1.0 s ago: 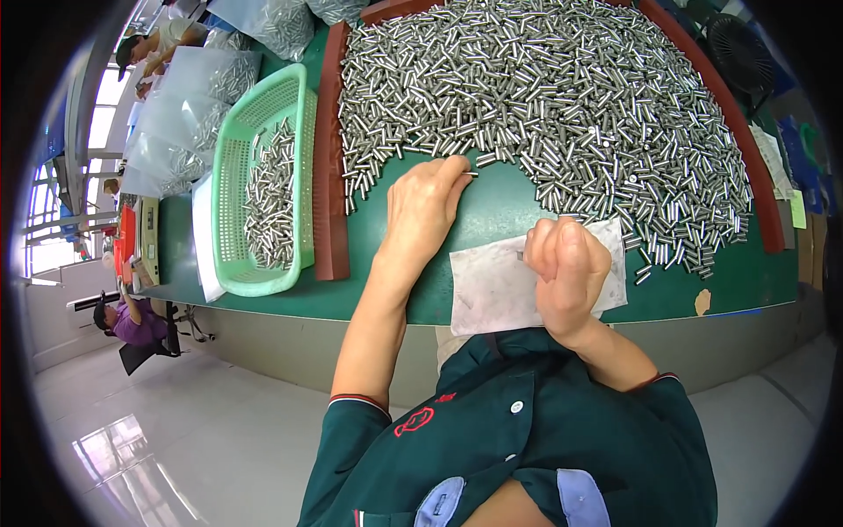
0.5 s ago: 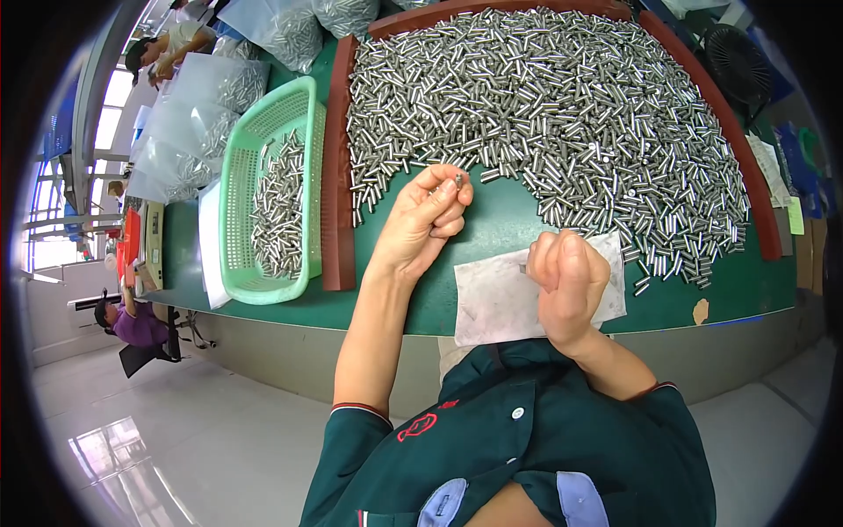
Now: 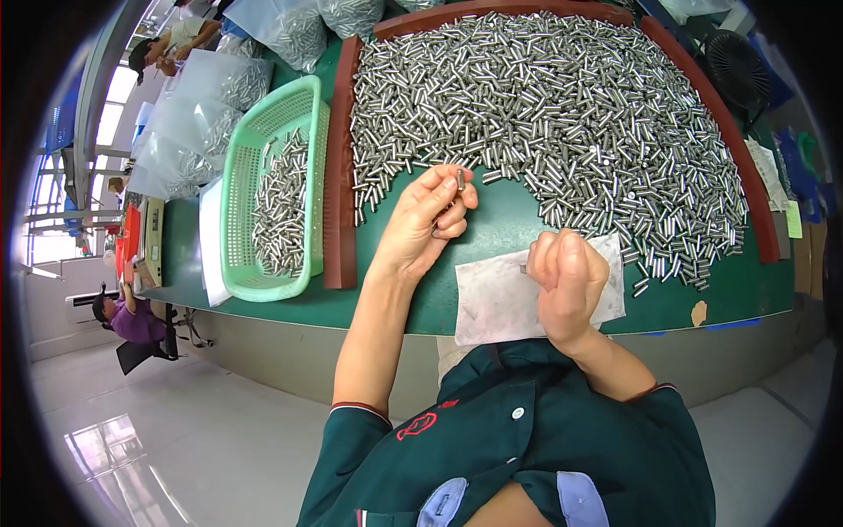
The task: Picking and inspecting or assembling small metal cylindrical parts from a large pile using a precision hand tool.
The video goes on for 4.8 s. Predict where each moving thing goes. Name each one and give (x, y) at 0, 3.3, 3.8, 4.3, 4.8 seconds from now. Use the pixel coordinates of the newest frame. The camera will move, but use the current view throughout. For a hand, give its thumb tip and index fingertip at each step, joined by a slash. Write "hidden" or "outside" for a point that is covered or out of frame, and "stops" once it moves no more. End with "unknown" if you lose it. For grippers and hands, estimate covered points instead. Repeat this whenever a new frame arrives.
dark metal scraper blade: hidden hidden (523, 269) (528, 270) (501, 279)
small steel pin: hidden (448, 175) (456, 183) (483, 280) (481, 279)
left hand: (451, 180)/(464, 175) (438, 174)/(459, 172) (453, 184)/(468, 187) (482, 288)/(476, 274) (476, 285)/(465, 281)

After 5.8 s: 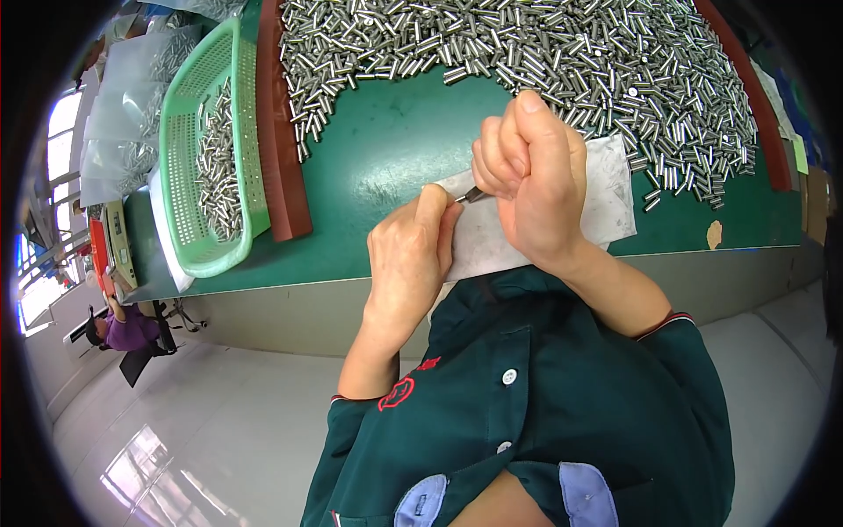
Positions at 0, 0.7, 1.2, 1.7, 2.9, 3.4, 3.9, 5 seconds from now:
dark metal scraper blade: (476, 194) (465, 197) (532, 157) (546, 154) (554, 154) (554, 155) hidden (545, 156)
small steel pin: (460, 199) (443, 193) hidden hidden hidden hidden hidden hidden
pair of small steel pins: hidden hidden hidden hidden (426, 62) (411, 54) (413, 56) (412, 61)
left hand: (449, 206)/(437, 215) (428, 197)/(425, 204) (151, 194)/(168, 171) (375, 57)/(369, 53) (422, 67)/(426, 56) (410, 60)/(419, 40) (413, 60)/(421, 43) (395, 60)/(427, 48)
right hand: (528, 95)/(524, 166) (529, 138)/(526, 194) (649, 90)/(626, 154) (649, 91)/(626, 151) (638, 99)/(625, 162) (634, 98)/(625, 157) unknown

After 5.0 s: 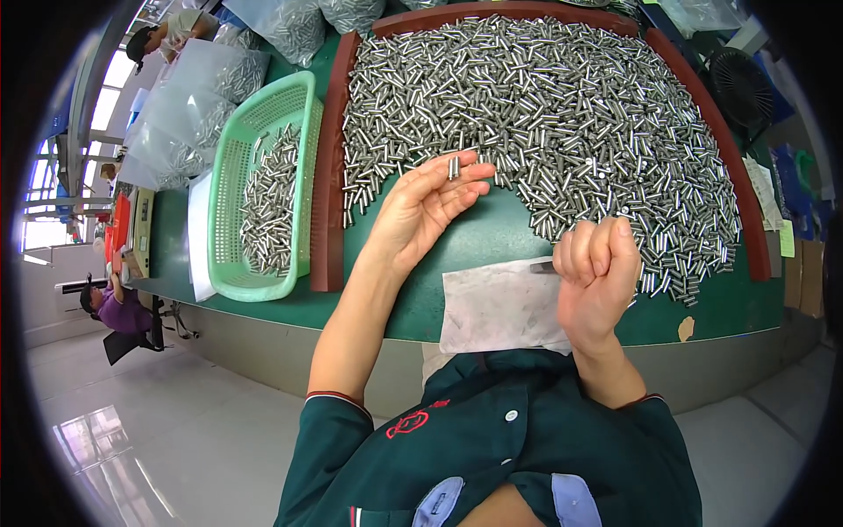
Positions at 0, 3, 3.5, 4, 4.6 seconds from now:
dark metal scraper blade: (541, 267) hidden (542, 269) (542, 270) (532, 282)
small steel pin: hidden hidden hidden (478, 207) (504, 279)
left hand: (441, 166)/(466, 156) (456, 182)/(444, 174) (458, 183)/(452, 183) (475, 207)/(476, 209) (495, 284)/(486, 287)

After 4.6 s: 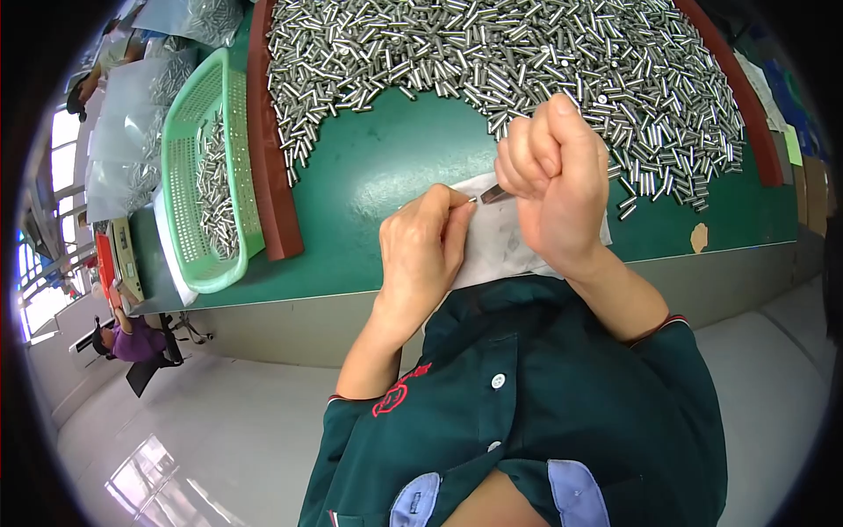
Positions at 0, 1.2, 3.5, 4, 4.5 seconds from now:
small steel pin: (472, 200) (474, 201) (410, 174) hidden hidden
left hand: (462, 207)/(451, 212) (464, 207)/(455, 214) (395, 171)/(411, 161) (358, 154)/(392, 160) (416, 104)/(388, 103)
right hand: (553, 100)/(555, 170) (503, 113)/(507, 180) (567, 94)/(562, 159) unknown

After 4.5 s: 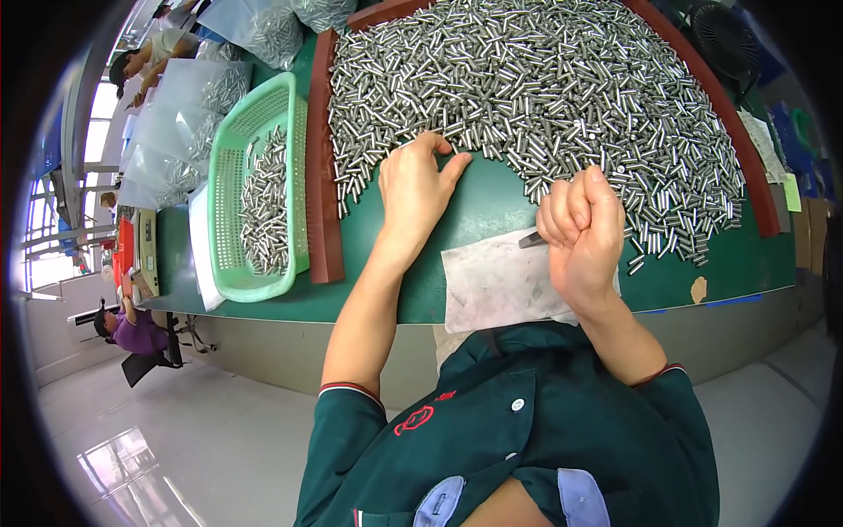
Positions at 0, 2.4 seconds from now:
left hand: (464, 161)/(439, 157) (473, 181)/(472, 174)

